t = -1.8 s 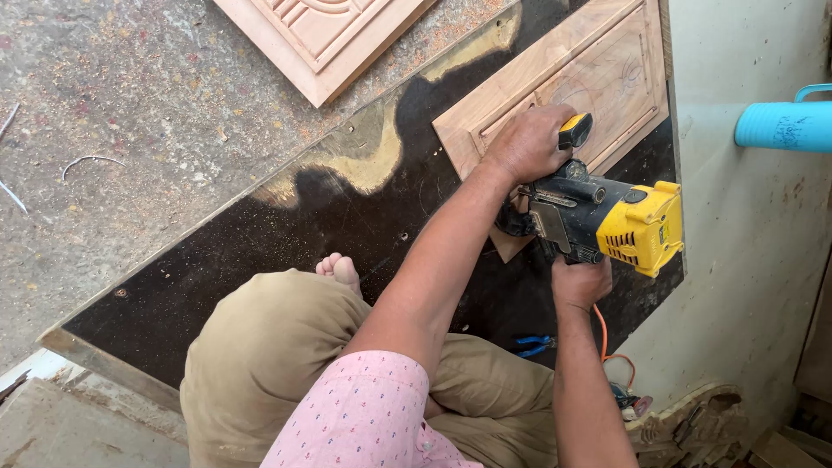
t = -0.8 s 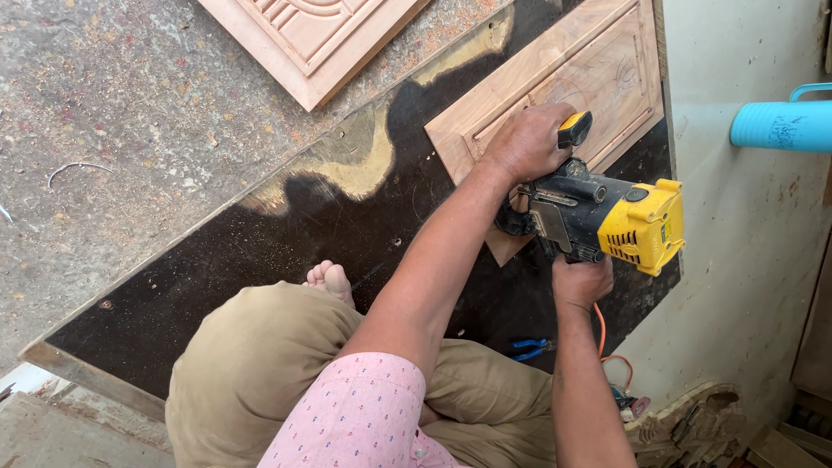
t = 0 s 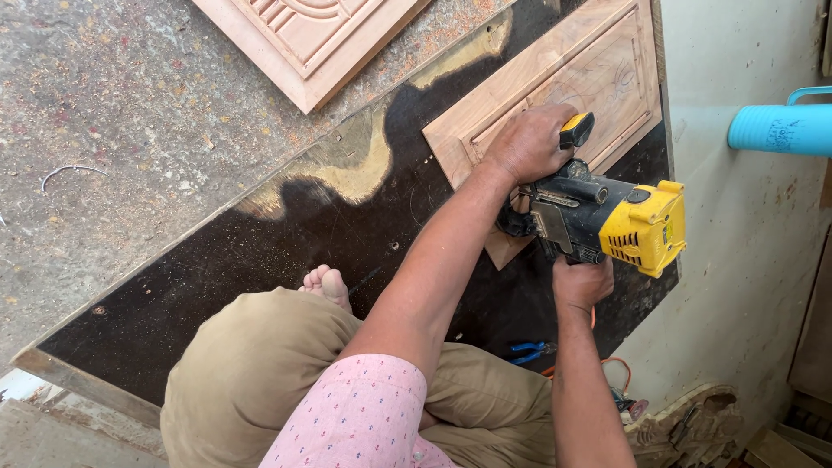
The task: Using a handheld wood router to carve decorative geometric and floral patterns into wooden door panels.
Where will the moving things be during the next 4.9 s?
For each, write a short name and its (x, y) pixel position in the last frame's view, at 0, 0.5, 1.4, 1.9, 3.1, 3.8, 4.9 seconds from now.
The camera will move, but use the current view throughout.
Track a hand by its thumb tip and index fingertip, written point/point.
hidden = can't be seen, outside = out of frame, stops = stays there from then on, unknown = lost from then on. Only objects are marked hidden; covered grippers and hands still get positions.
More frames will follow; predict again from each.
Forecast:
yellow and black wood router: (594, 217) (595, 216) (582, 202) (583, 201) (584, 201) (583, 200) (570, 208)
left hand: (570, 151)/(576, 121) (568, 148)/(574, 123) (504, 182)/(519, 151) (504, 176)/(517, 161) (505, 177)/(516, 160) (505, 173)/(515, 157) (492, 187)/(502, 171)
right hand: (566, 251)/(593, 245) (566, 249)/(592, 243) (559, 246)/(590, 235) (561, 242)/(588, 236) (563, 244)/(584, 236) (561, 242)/(585, 233) (552, 247)/(572, 242)

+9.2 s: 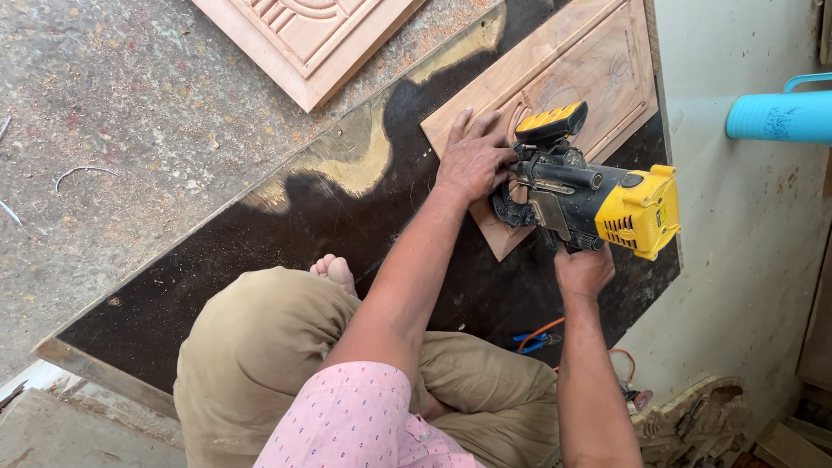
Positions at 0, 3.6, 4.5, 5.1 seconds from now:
yellow and black wood router: (584, 199) hidden (604, 313) (604, 313)
carved wooden door panel: (556, 97) (478, 120) (625, 266) (524, 237)
left hand: (506, 181)/(514, 162) (358, 156)/(335, 122) (746, 373)/(730, 319) (769, 349)/(757, 327)
right hand: (565, 240)/(587, 235) (429, 223)/(428, 239) (582, 364)/(592, 342) (526, 292)/(507, 276)

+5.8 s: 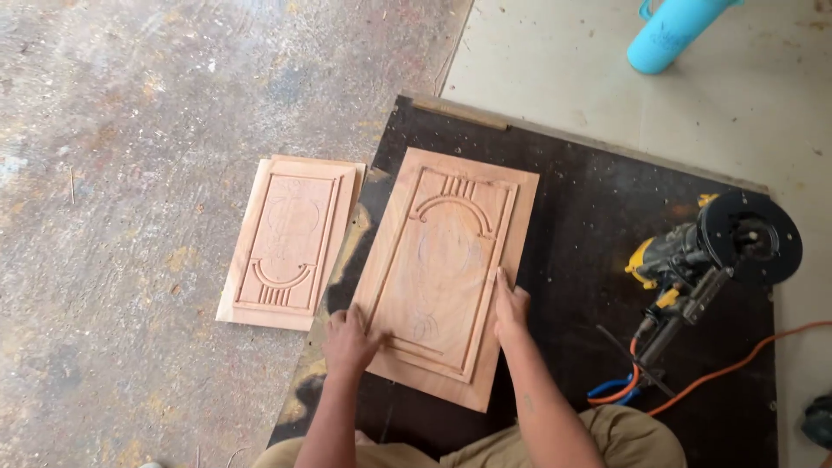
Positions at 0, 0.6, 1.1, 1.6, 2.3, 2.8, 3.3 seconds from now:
yellow and black wood router: (702, 254) (702, 254) (702, 254) (702, 254) (716, 237) (705, 260) (588, 137)
carved wooden door panel: (445, 270) (459, 251) (468, 227) (469, 219) stops
left hand: (388, 334)/(353, 303) (421, 347)/(390, 287) (445, 314)/(408, 261) (444, 311)/(409, 257) (464, 217)/(454, 196) (480, 174)/(473, 157) (474, 159)/(472, 147)
right hand: (500, 267)/(497, 278) (465, 325)/(488, 294) (481, 296)/(503, 263) unknown

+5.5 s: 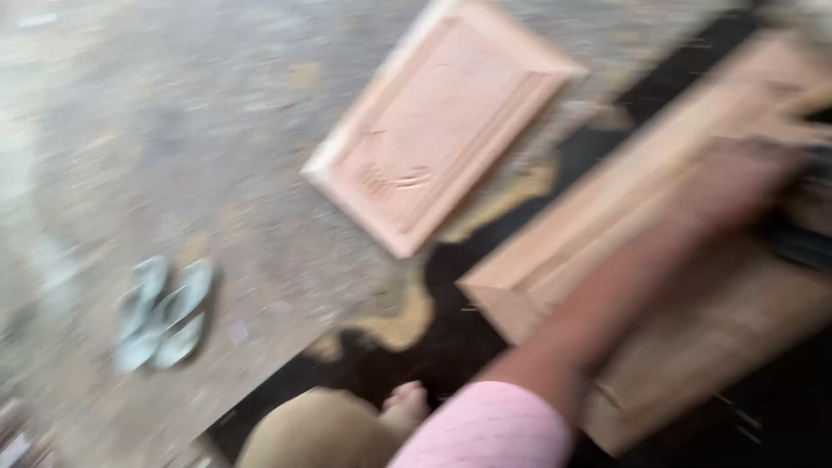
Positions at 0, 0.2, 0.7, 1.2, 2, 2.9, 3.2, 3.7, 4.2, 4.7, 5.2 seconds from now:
yellow and black wood router: (806, 195) outside outside outside outside outside outside outside outside outside outside
left hand: (753, 165)/(755, 164) (705, 175)/(733, 144) (744, 187)/(761, 159) (751, 186)/(753, 171) (777, 183)/(780, 160) (787, 182)/(789, 160) (785, 179)/(790, 158) (794, 180)/(797, 158) (787, 179)/(791, 156) (785, 180)/(789, 155) (786, 190)/(787, 165)
right hand: (753, 193)/(798, 163) outside outside outside outside outside outside outside outside outside outside

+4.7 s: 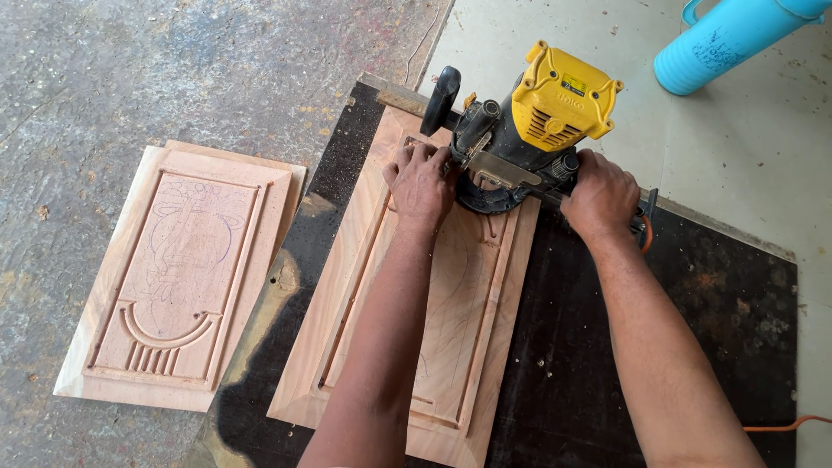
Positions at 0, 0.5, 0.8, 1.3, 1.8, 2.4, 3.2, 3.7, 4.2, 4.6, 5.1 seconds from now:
yellow and black wood router: (524, 133) (524, 143) (525, 152) (524, 157) (526, 152) (528, 140) (520, 151) (516, 156) (559, 147) (645, 194) (663, 245)
left hand: (456, 170)/(449, 155) (458, 176)/(450, 161) (453, 182)/(450, 163) (451, 186)/(449, 173) (455, 183)/(451, 166) (455, 171)/(450, 158) (452, 178)/(446, 161) (449, 193)/(444, 175) (421, 172)/(425, 160) (438, 170)/(440, 166) (445, 171)/(447, 166)
right hand: (571, 192)/(580, 166) (568, 199)/(580, 175) (565, 208)/(576, 175) (564, 216)/(575, 176) (568, 211)/(578, 175) (566, 199)/(578, 167) (563, 206)/(574, 172) (560, 211)/(570, 171) (586, 223)/(597, 195) (619, 282)/(624, 273) (625, 316)/(627, 304)

